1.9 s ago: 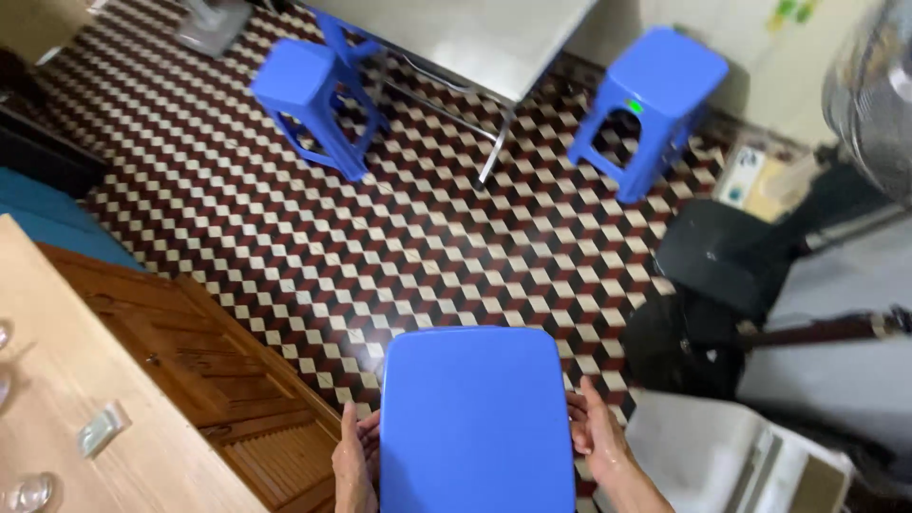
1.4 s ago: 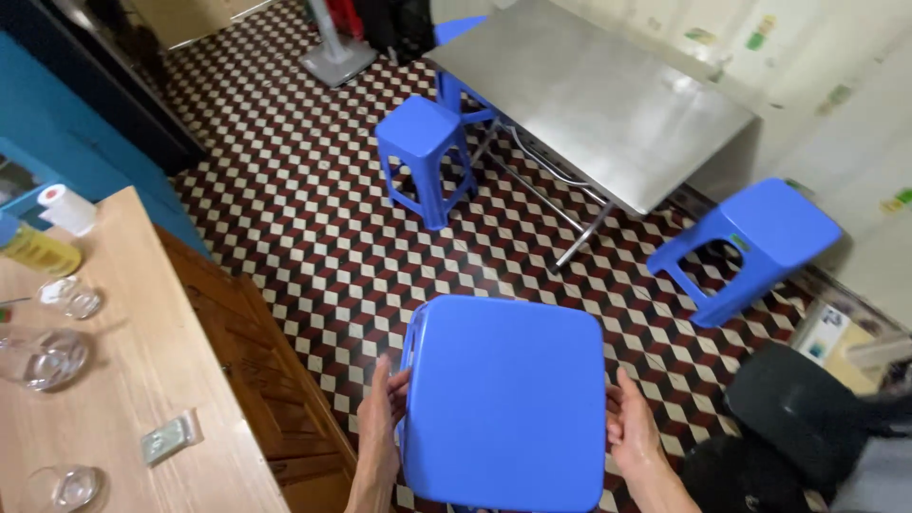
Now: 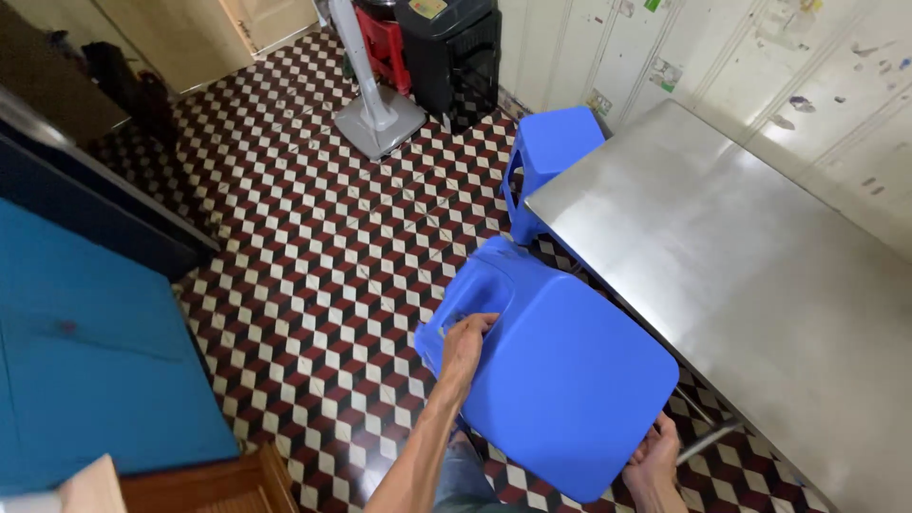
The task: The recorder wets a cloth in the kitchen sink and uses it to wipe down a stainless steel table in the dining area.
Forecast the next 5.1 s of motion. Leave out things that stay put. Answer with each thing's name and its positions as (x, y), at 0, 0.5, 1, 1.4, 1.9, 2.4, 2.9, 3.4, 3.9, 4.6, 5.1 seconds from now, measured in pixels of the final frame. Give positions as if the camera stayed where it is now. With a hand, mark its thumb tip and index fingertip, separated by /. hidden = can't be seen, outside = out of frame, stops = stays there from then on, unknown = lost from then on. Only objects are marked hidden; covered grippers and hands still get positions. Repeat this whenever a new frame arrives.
blue plastic stool: (559, 376) (519, 305) (506, 268) (510, 275) (510, 289) (468, 235) (407, 143) (474, 49) (521, 36) (561, 95) (520, 58)
left hand: (480, 322)/(498, 320) (452, 253)/(469, 260) (449, 230)/(457, 241) (459, 242)/(466, 255) (471, 246)/(469, 265) (451, 195)/(455, 208) (385, 114)/(398, 128) (452, 0)/(463, 25) outside/(524, 21) (554, 63)/(553, 79) (501, 35)/(495, 63)
right hand: (660, 411)/(644, 417) (609, 354)/(592, 361) (572, 309)/(559, 312) (566, 305)/(552, 310) (562, 307)/(551, 326) (499, 260)/(506, 279) (478, 139)/(471, 174) (526, 112)/(511, 125) (557, 98)/(551, 109) (600, 133)/(584, 144) (569, 70)/(548, 88)

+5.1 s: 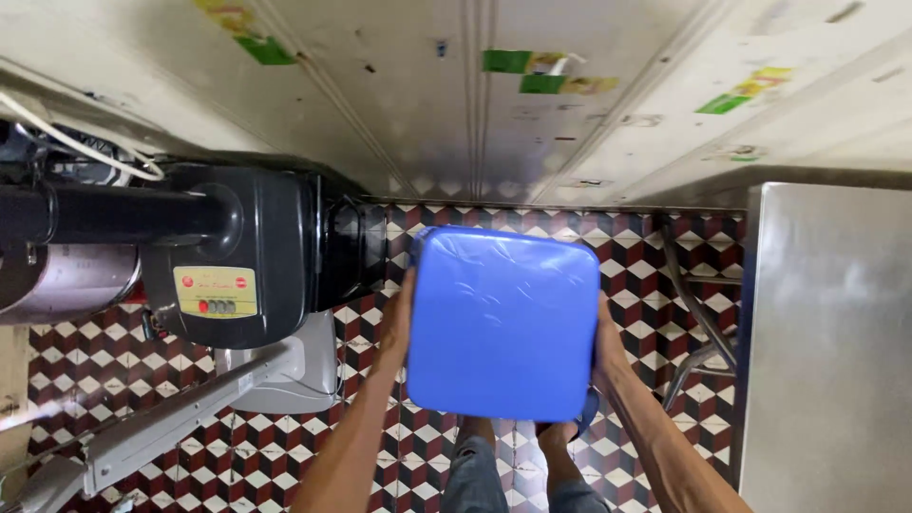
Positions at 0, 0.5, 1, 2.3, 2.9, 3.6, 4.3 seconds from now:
blue plastic stool: (503, 325) (442, 272) stops
left hand: (406, 274)/(425, 299) (343, 238)/(369, 241) (480, 339)/(480, 337) unknown
right hand: (605, 294)/(567, 307) (517, 266)/(492, 271) (614, 365)/(594, 361) unknown

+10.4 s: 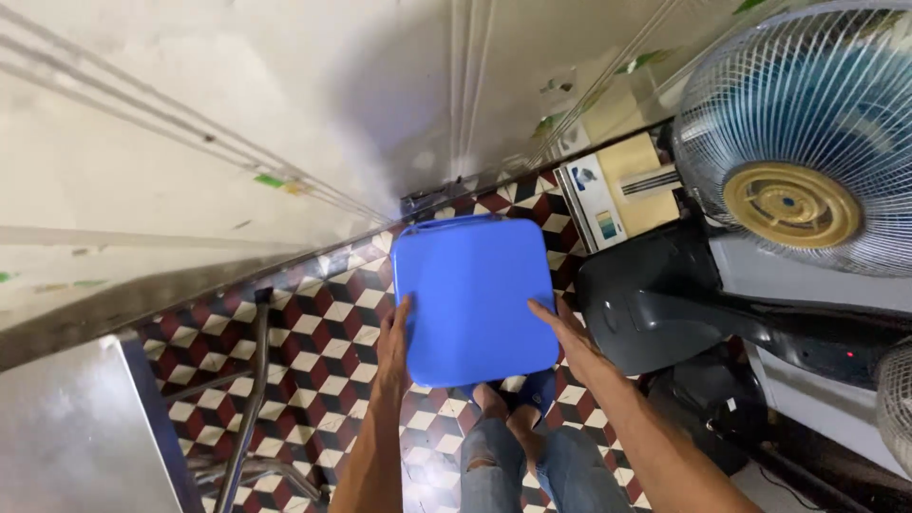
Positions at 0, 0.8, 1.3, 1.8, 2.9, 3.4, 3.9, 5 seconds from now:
blue plastic stool: (475, 301) (451, 359) (456, 330) (437, 382) outside outside outside outside
left hand: (404, 301)/(399, 309) (293, 403)/(345, 365) (289, 390)/(333, 327) (266, 473)/(320, 414) outside outside unknown
right hand: (532, 306)/(538, 293) (588, 388)/(592, 344) (595, 343)/(607, 306) (594, 431)/(580, 376) outside outside outside outside

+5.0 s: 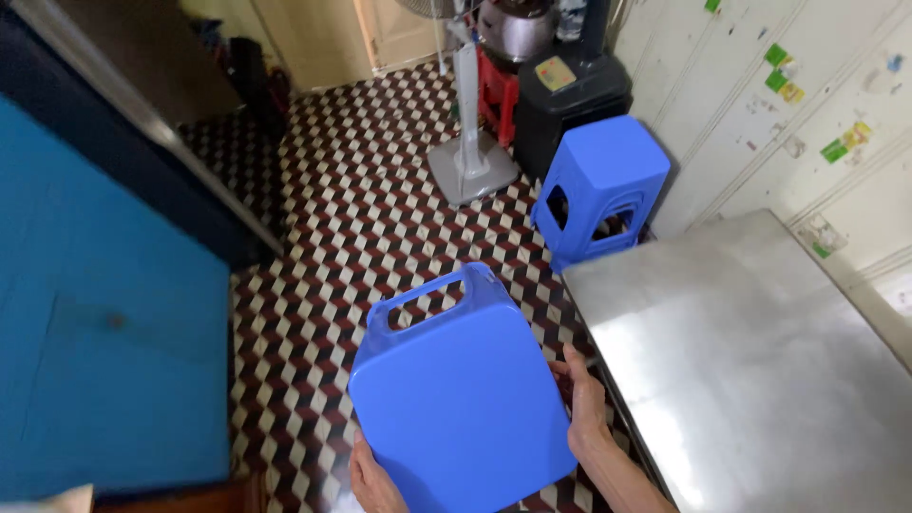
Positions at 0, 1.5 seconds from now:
blue plastic stool: (459, 402) (621, 121)
left hand: (363, 423)/(382, 418) (595, 48)/(591, 76)
right hand: (570, 348)/(547, 369) (678, 173)/(656, 180)

